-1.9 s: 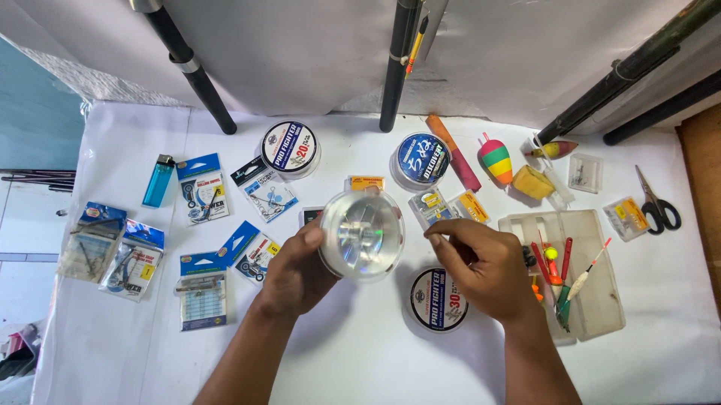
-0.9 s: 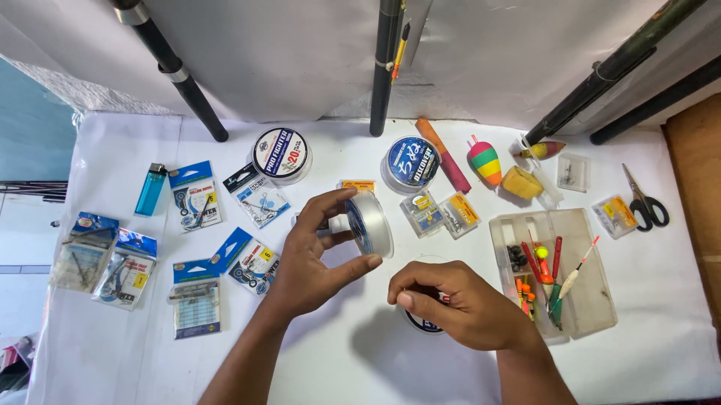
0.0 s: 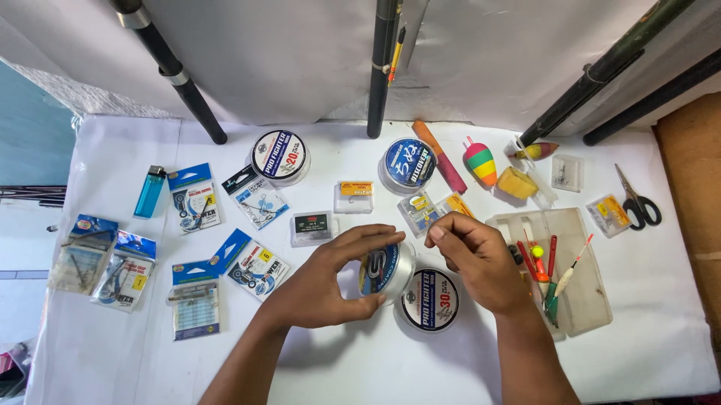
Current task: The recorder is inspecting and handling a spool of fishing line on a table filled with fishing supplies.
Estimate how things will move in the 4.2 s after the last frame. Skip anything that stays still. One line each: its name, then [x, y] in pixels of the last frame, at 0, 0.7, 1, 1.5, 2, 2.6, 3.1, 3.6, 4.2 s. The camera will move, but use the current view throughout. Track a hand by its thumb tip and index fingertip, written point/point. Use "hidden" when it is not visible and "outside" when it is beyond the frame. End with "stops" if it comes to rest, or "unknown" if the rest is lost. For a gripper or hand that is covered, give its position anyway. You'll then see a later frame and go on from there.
clear spool of white fishing line: [388, 271] [370, 226] [360, 225] [332, 250] [380, 291] [372, 228] [338, 208] [381, 298] [383, 241]
left hand: [378, 305]/[399, 239] [377, 269]/[350, 198] [337, 251]/[337, 188] [281, 231]/[354, 191] [349, 299]/[401, 246] [372, 260]/[349, 198] [286, 208]/[330, 191] [349, 311]/[399, 255] [393, 275]/[380, 208]
right hand: [439, 232]/[428, 248] [411, 286]/[405, 299] [418, 275]/[414, 283] [475, 242]/[463, 255] [486, 219]/[463, 209] [402, 279]/[389, 285] [403, 275]/[393, 281] [456, 231]/[448, 250] [412, 261]/[398, 256]

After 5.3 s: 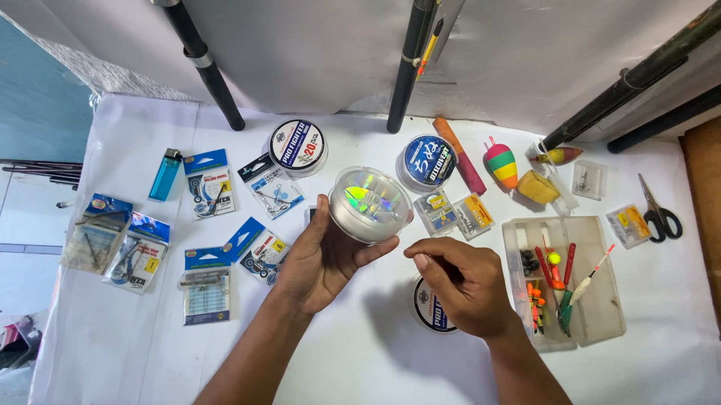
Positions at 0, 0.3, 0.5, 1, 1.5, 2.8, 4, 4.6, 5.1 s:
clear spool of white fishing line: [371, 205] [365, 211] [372, 223] [416, 266] [399, 237] [379, 244] [392, 227] [358, 195] [362, 202]
left hand: [317, 198]/[359, 190] [310, 199]/[358, 190] [323, 204]/[371, 190] [415, 306]/[421, 232] [410, 275]/[393, 198] [343, 219]/[386, 197] [403, 269]/[388, 197] [373, 223]/[330, 173] [358, 220]/[329, 177]
right hand: [418, 263]/[408, 255] [437, 245]/[427, 246] [445, 236]/[440, 246] [459, 228]/[445, 245] [455, 258]/[445, 267] [434, 239]/[427, 244] [429, 287]/[421, 287] [455, 250]/[437, 257] [432, 255]/[419, 259]

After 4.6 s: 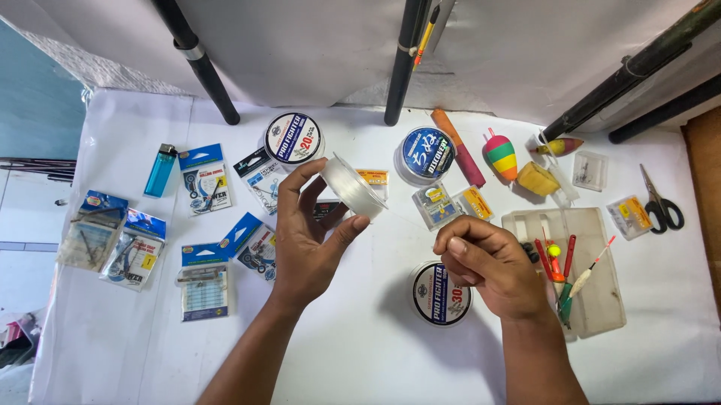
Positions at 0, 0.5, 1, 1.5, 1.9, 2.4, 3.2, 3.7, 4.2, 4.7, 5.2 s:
clear spool of white fishing line: [354, 188] [359, 194] [360, 199] [358, 198] [358, 199] [362, 214] [369, 215] [359, 209] [375, 224] [374, 221] [382, 228]
left hand: [370, 216]/[324, 165] [354, 213]/[324, 169] [350, 205]/[332, 169] [346, 205]/[329, 169] [372, 222]/[331, 172] [393, 231]/[352, 178] [398, 236]/[362, 185] [369, 248]/[337, 179] [392, 260]/[359, 198] [393, 257]/[364, 203] [402, 259]/[396, 231]
right hand: [453, 242]/[436, 250] [430, 248]/[418, 252] [442, 244]/[451, 234] [448, 246]/[459, 240] [460, 269]/[482, 257] [488, 248]/[497, 225] [410, 269]/[414, 224] [415, 274]/[414, 268] [395, 292]/[422, 205] [448, 254]/[433, 258] [433, 277]/[418, 236]

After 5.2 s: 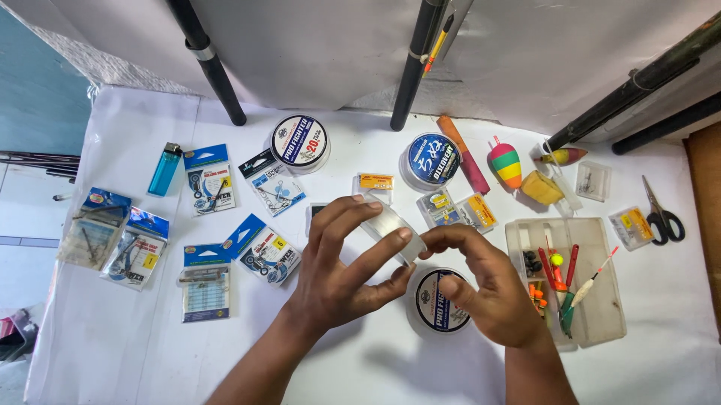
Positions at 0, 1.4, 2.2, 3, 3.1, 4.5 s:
clear spool of white fishing line: [391, 231] [387, 231] [406, 251] [417, 267] [418, 266] [398, 247]
left hand: [410, 262]/[406, 234] [406, 260]/[397, 225] [420, 288]/[412, 251] [424, 318]/[408, 246] [424, 315]/[411, 240] [374, 273]/[400, 204]
right hand: [442, 281]/[426, 239] [430, 271]/[432, 265] [450, 269]/[457, 254] [448, 280]/[445, 271] [445, 275]/[444, 264] [413, 274]/[421, 256]

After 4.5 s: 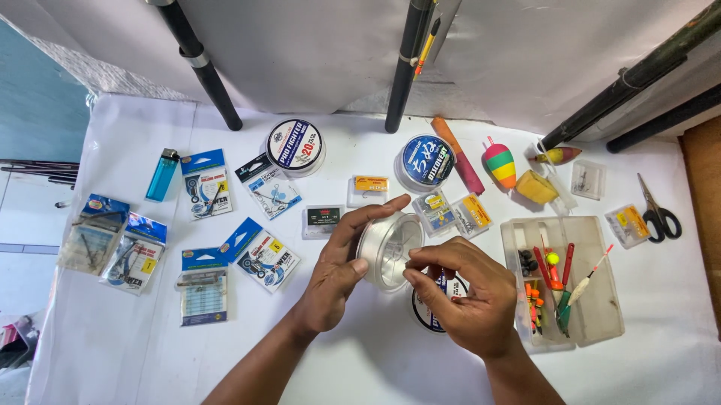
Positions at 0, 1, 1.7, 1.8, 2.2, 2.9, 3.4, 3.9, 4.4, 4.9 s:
clear spool of white fishing line: [391, 251] [379, 261] [385, 270] [385, 271] [394, 285] [395, 282] [398, 282] [396, 283] [387, 253] [392, 252]
left hand: [368, 277]/[393, 208] [390, 260]/[387, 224] [398, 278]/[397, 241] [395, 280]/[399, 245] [394, 291]/[415, 257] [405, 306]/[410, 240] [408, 284]/[411, 239] [399, 277]/[406, 242] [395, 252]/[388, 217] [412, 266]/[381, 205]
right hand: [408, 277]/[415, 260] [400, 280]/[400, 273] [412, 276]/[418, 269] [416, 277]/[421, 270] [440, 262]/[447, 255] [428, 278]/[431, 268] [419, 280]/[418, 272] [428, 275]/[432, 264] [445, 251]/[441, 249] [431, 241]/[426, 239]

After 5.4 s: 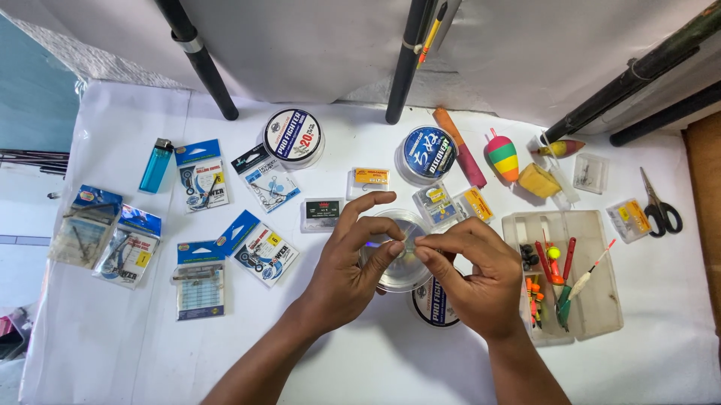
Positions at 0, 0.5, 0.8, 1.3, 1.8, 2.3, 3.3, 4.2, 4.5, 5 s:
clear spool of white fishing line: [398, 252] [394, 253] [397, 256] [402, 270] [407, 290] [396, 262] [396, 248] [393, 264] [394, 265] [389, 275]
left hand: [400, 247]/[400, 239] [389, 243]/[385, 241] [391, 251]/[389, 244] [393, 270]/[390, 262] [398, 289]/[389, 282] [393, 261]/[391, 254] [409, 282]/[409, 260] [388, 282]/[393, 257] [390, 286]/[398, 273] [391, 308]/[386, 293]
right hand: [417, 253]/[421, 242] [444, 260]/[450, 245] [451, 255]/[454, 246] [453, 268]/[452, 257] [451, 283]/[459, 276] [463, 271]/[460, 266] [438, 261]/[438, 257] [437, 282]/[444, 272] [439, 284]/[446, 272] [432, 298]/[441, 290]

